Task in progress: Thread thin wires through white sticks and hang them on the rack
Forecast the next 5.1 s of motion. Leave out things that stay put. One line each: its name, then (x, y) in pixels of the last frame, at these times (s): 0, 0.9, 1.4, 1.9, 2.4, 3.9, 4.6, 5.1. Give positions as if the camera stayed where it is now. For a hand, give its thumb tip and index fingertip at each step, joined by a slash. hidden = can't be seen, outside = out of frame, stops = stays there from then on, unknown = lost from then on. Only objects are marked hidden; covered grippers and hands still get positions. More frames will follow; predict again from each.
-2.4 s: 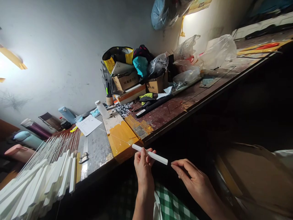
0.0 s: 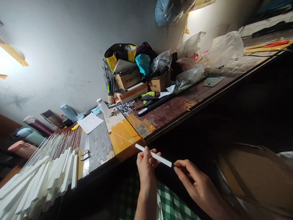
white square stick: (153, 155) (154, 157) (147, 156) (146, 157) (164, 174) (165, 178) (163, 180) (162, 181)
long thin wire: (130, 142) (132, 143) (126, 143) (129, 141) (184, 141) (183, 146) (180, 147) (183, 150)
left hand: (147, 146)/(149, 153) (147, 147)/(150, 154) (141, 148)/(143, 154) (139, 150)/(142, 153) (161, 171)/(169, 177) (167, 180)/(165, 179) (165, 182)/(163, 182) (164, 184)/(162, 183)
right hand: (177, 169)/(175, 171) (183, 172)/(182, 177) (203, 183)/(208, 194) (192, 188)/(186, 190) (178, 151)/(168, 149) (173, 155)/(172, 158) (171, 157)/(174, 161) (172, 154)/(172, 159)

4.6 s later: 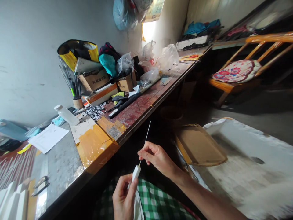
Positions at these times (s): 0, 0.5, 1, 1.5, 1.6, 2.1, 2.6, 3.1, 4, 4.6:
white square stick: (135, 177) (134, 179) (132, 177) (129, 176) (129, 176) (123, 176) (108, 186) (103, 198) (95, 190) (98, 186)
long thin wire: (146, 141) (148, 142) (141, 143) (137, 143) (136, 143) (127, 145) (103, 154) (100, 160) (100, 155) (97, 155)
left hand: (136, 179)/(136, 179) (136, 181)/(135, 181) (135, 179)/(134, 179) (130, 178)/(131, 178) (130, 178)/(130, 178) (124, 179)/(125, 178) (105, 183)/(110, 179) (98, 191)/(110, 184) (98, 191)/(94, 193) (99, 189)/(97, 188)
right hand: (138, 152)/(141, 155) (139, 150)/(140, 153) (137, 156)/(136, 157) (130, 156)/(134, 158) (130, 155)/(132, 156) (126, 143)/(127, 145) (118, 131)/(115, 134) (116, 150)/(110, 155) (125, 167)/(122, 169) (118, 131)/(113, 135)

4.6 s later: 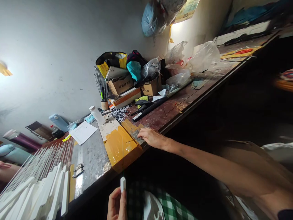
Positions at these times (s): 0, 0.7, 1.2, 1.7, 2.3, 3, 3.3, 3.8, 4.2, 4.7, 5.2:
white square stick: (123, 187) (128, 194) (132, 200) (149, 182) (155, 172) (152, 164) (148, 162) stops
long thin wire: (123, 156) (139, 167) (155, 177) (176, 196) (183, 186) (173, 176) (171, 174) stops
right hand: (143, 136)/(138, 140) (139, 137)/(137, 139) (160, 174)/(160, 179) (183, 197)/(183, 207) (189, 189)/(182, 186) (182, 180)/(176, 182) (181, 177)/(178, 183) (185, 178)/(182, 183) (183, 176)/(180, 183) (184, 179)/(180, 184) (183, 179)/(180, 181)

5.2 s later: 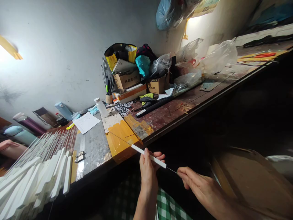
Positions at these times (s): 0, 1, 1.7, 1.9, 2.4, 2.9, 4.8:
long thin wire: (172, 170) (171, 169) (171, 170) (172, 169) (170, 172) (175, 178) (177, 182)
right hand: (182, 176)/(178, 178) (180, 174)/(181, 181) (179, 176)/(180, 186) (178, 175)/(174, 175) (175, 176)/(175, 181) (183, 181)/(184, 195) unknown

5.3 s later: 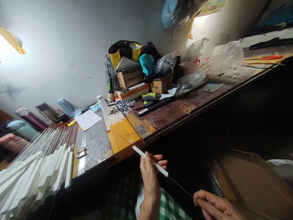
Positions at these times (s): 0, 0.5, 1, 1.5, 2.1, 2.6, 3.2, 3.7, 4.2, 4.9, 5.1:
white square stick: (151, 161) (145, 154) (155, 174) (155, 177) (154, 177) (137, 176) (120, 183) (120, 190) (116, 182) (95, 196) (80, 207)
long thin wire: (181, 186) (174, 173) (167, 160) (165, 164) (165, 163) (140, 156) (122, 160) (125, 163) (127, 161) (93, 163) (81, 167)
short thin pick: (131, 134) (131, 134) (131, 134) (131, 134) (131, 134) (131, 134) (131, 134) (135, 153) (142, 183) (134, 136) (134, 136)
left hand: (146, 151)/(153, 156) (147, 150)/(151, 150) (155, 172)/(159, 180) (157, 180)/(156, 180) (156, 181)/(154, 182) (137, 173)/(140, 172) (117, 173)/(127, 180) (118, 178)/(125, 187) (121, 180)/(114, 184) (96, 184)/(97, 186) (82, 188)/(85, 197)

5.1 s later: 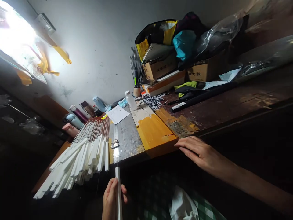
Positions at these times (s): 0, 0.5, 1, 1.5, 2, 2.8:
white square stick: (119, 193) (116, 191) (120, 191) (141, 197) (128, 200) (117, 192)
long thin wire: (117, 158) (116, 152) (117, 153) (148, 170) (128, 164) (117, 153)
left hand: (119, 176)/(121, 185) (117, 170)/(121, 184) (120, 172)/(122, 180) (141, 191)/(143, 199) (128, 184)/(131, 193) (117, 172)/(121, 184)
right hand: (181, 148)/(175, 147) (172, 168)/(165, 169) (168, 177)/(162, 176) (146, 162)/(142, 163) (150, 162)/(150, 163) (160, 182)/(163, 190)

